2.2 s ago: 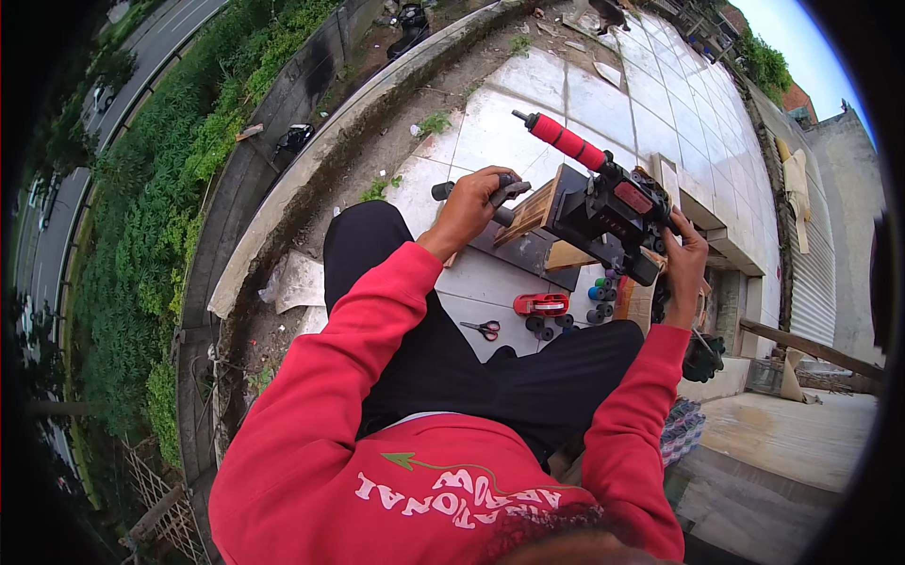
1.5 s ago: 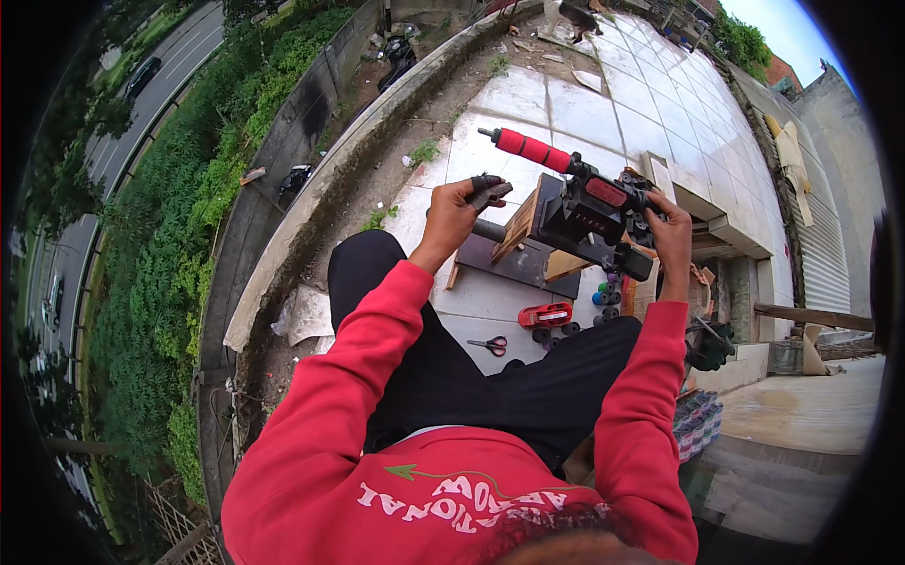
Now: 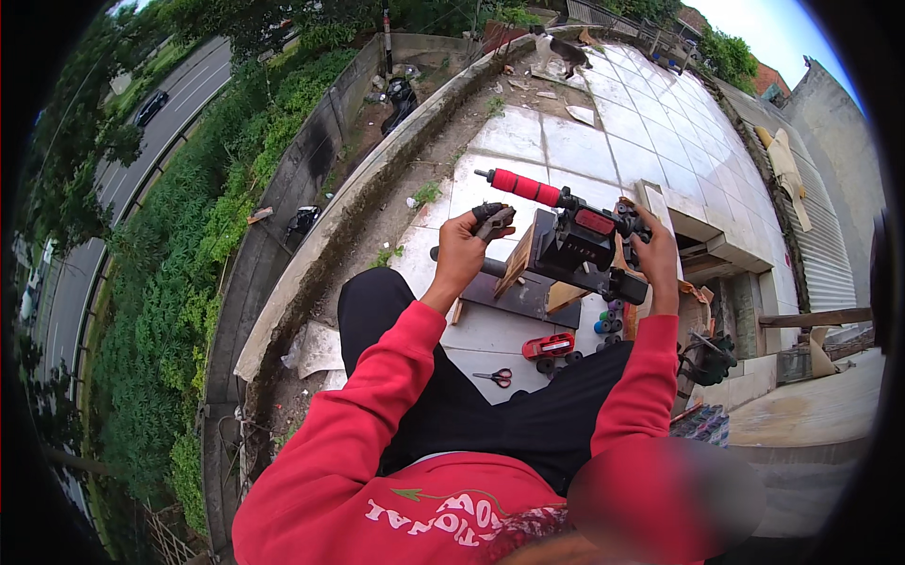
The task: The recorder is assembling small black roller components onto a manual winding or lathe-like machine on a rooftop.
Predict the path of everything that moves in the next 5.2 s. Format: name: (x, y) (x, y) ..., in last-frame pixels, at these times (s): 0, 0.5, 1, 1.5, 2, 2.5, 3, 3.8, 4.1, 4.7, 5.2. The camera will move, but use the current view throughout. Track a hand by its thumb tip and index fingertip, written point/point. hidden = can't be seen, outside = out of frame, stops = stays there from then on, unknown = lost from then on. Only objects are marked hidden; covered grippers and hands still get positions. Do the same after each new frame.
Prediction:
red-handled scissors: (496, 377) (496, 377) (496, 377) (496, 377) (496, 377) (494, 376) (482, 376) (473, 375) (473, 370) (509, 286) (519, 252)
left hand: (500, 223)/(507, 207) (486, 241)/(495, 226) (477, 176)/(490, 166) (495, 179)/(504, 177) (488, 165)/(501, 160) (427, 172)/(446, 161) (435, 159)/(454, 158) (424, 164)/(430, 157) (427, 169)/(430, 159) (494, 222)/(467, 196) (480, 223)/(468, 197)
right hand: (632, 231)/(635, 210) (510, 221)/(497, 202) (495, 236)/(490, 224) (490, 228)/(487, 225) (484, 294)/(477, 285) (504, 373)/(506, 369) (490, 373)/(490, 374) (481, 373)/(481, 373) (481, 369)/(480, 369) (509, 302)/(498, 290) (524, 267)/(516, 247)

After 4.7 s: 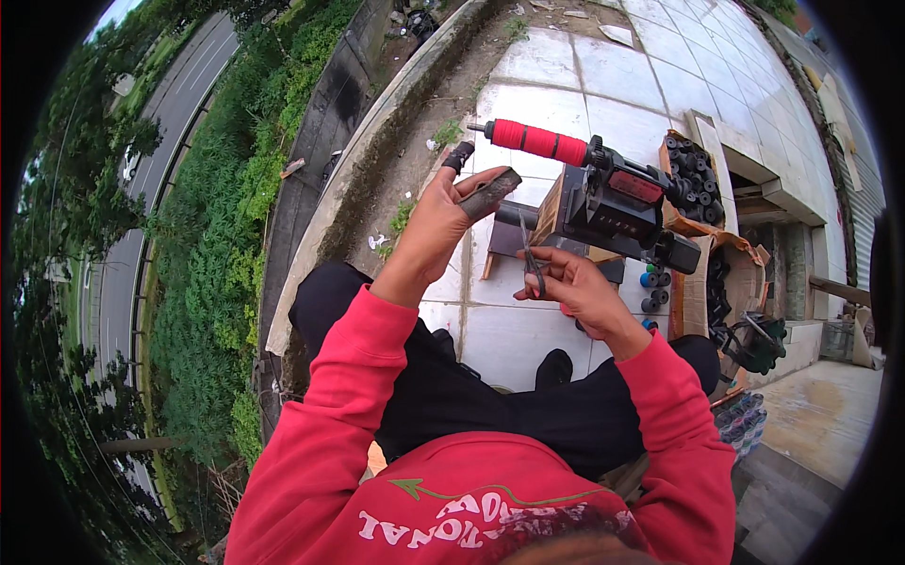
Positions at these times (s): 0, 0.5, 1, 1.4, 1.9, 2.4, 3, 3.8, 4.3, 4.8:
red-handled scissors: (530, 260) (536, 223) (531, 211) (529, 212) (526, 238) (520, 322) (513, 344) stops
left hand: (501, 190)/(471, 151) (486, 189)/(472, 153) (495, 192)/(470, 150) (493, 193)/(471, 153) (482, 211)/(469, 171) (509, 183)/(501, 155) (525, 163)/(522, 141) (532, 156)/(533, 134) (533, 169)/(530, 134) (530, 162)/(528, 131)
right hand: (527, 283)/(518, 261) (543, 245)/(535, 215) (540, 232)/(531, 202) (540, 234)/(530, 203) (537, 256)/(527, 231) (526, 327)/(528, 323) (516, 358)/(510, 352) (484, 115)/(510, 111) (493, 138)/(496, 120) (488, 140)/(481, 126)

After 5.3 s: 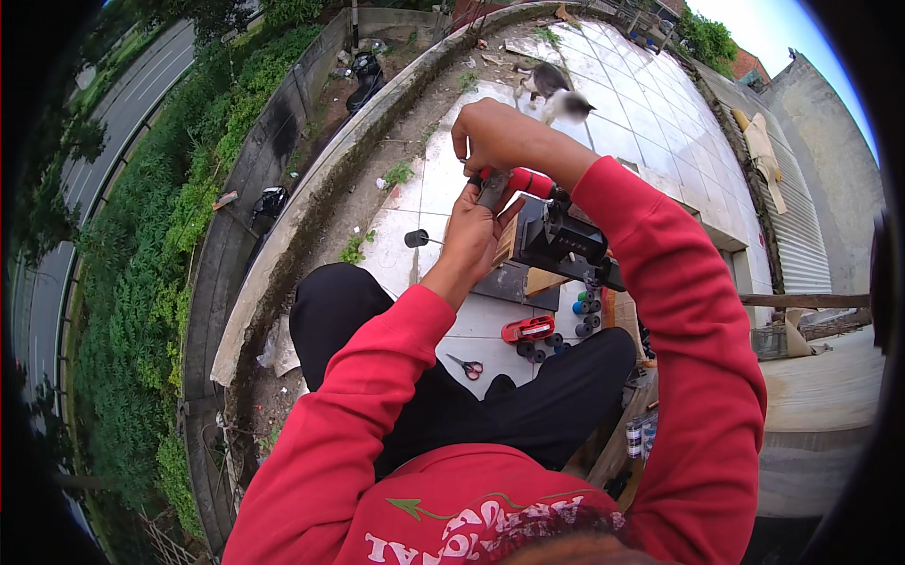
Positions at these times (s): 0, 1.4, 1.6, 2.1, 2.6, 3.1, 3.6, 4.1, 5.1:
left hand: (499, 205)/(499, 172) (498, 197)/(498, 172) (496, 190)/(498, 171) (498, 193)/(497, 171) (478, 178)/(484, 163) (418, 177)/(445, 169) (406, 179)/(434, 173) (397, 173)/(423, 173) (400, 157)/(437, 154)
right hand: (475, 168)/(467, 153) (438, 129)/(456, 140) (440, 118)/(457, 130) (444, 133)/(452, 148) (471, 93)/(470, 106) (500, 143)/(502, 156) stops

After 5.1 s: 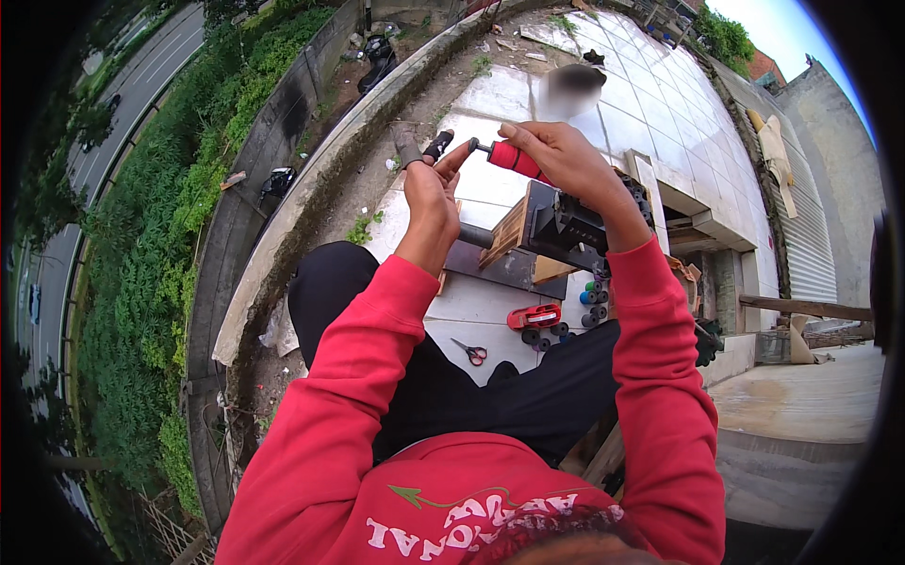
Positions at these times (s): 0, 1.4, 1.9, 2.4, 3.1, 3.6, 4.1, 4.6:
stack of red thread spools: (519, 160) (517, 161) (515, 161) (516, 161) (503, 153) (439, 132) (440, 120) (572, 451)
small black spindle nut: (474, 143) (471, 145) (468, 146) (462, 148) hidden hidden (341, 149) hidden
left hand: (409, 136)/(448, 135) (435, 135)/(460, 128) (437, 140)/(457, 134) (438, 134)/(462, 133) (454, 138)/(460, 129) (401, 121)/(403, 114) (323, 114)/(334, 106) (366, 132)/(373, 131)
right hand: (510, 132)/(510, 138) (513, 139)/(509, 141) (513, 140)/(508, 139) (513, 138)/(510, 137) (504, 178)/(498, 145) (422, 153)/(433, 135) (421, 147)/(427, 117) (562, 449)/(571, 437)

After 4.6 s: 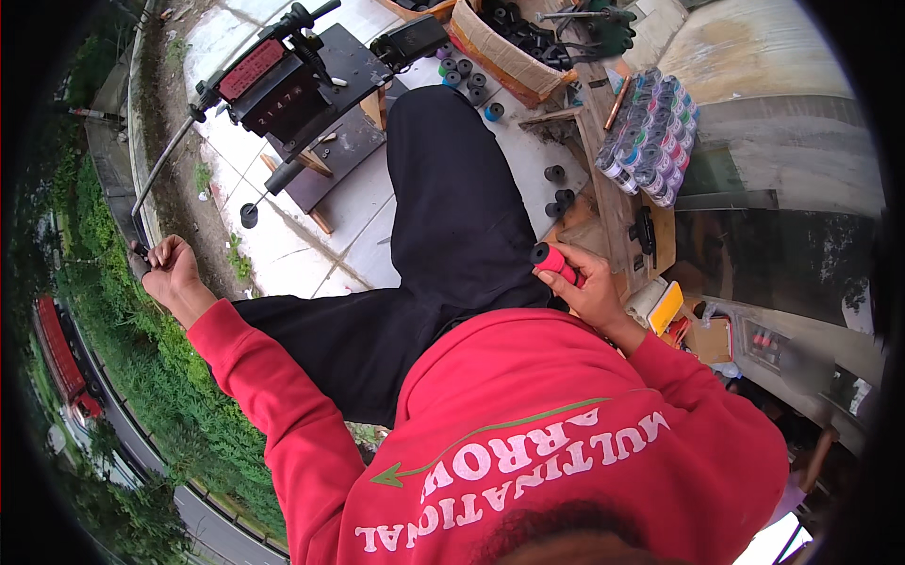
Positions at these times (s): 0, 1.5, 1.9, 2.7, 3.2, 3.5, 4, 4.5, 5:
stack of red thread spools: (556, 264) (600, 313) (604, 308) (599, 314) (587, 300) stops
left hand: (137, 253)/(137, 249) (208, 239)/(216, 231) (200, 250)/(208, 252) (197, 251)/(204, 246) (198, 256)/(205, 260) (197, 259)/(204, 254) (205, 250)/(212, 240) stops
right hand: (540, 276)/(542, 250) (568, 315)/(573, 328) (573, 314)/(580, 328) (584, 315)/(581, 328) (567, 325)/(569, 329) (570, 323)/(571, 325) (568, 303)/(563, 302) (685, 225)/(686, 220) (674, 182)/(669, 177)

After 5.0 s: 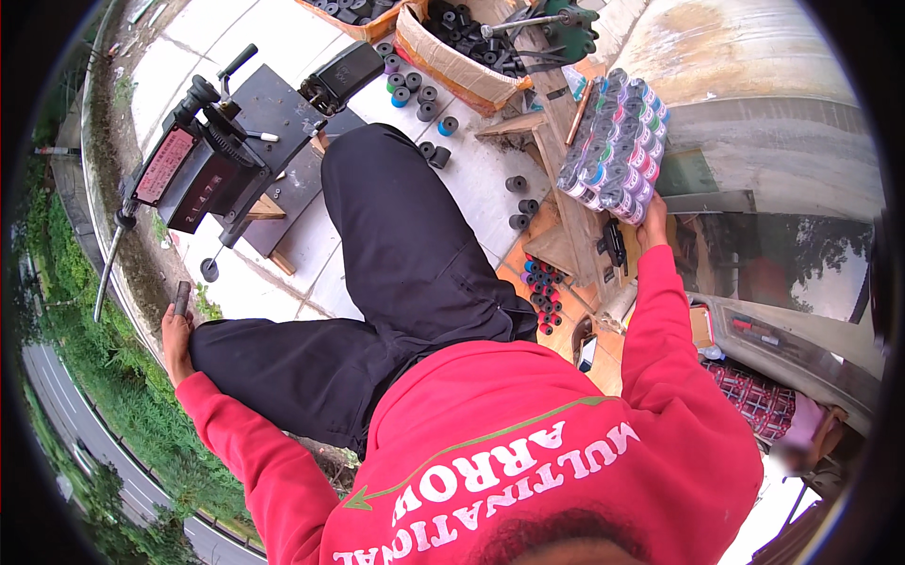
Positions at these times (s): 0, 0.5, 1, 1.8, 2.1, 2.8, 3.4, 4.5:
small red and white label: hidden hidden hidden (623, 325) (569, 341) hidden hidden hidden
left hand: (180, 308)/(185, 297) (178, 301)/(184, 291) (178, 289)/(184, 284) (177, 295)/(183, 282) (176, 307)/(181, 295) (181, 325)/(188, 326) (181, 325)/(186, 317) (179, 302)/(182, 297)
right hand: (643, 184)/(638, 177) (636, 186)/(631, 178) (636, 184)/(631, 176) (637, 318)/(635, 300) (577, 348)/(575, 342) (578, 306)/(575, 302) (576, 295)/(572, 288) (516, 299)/(511, 292)

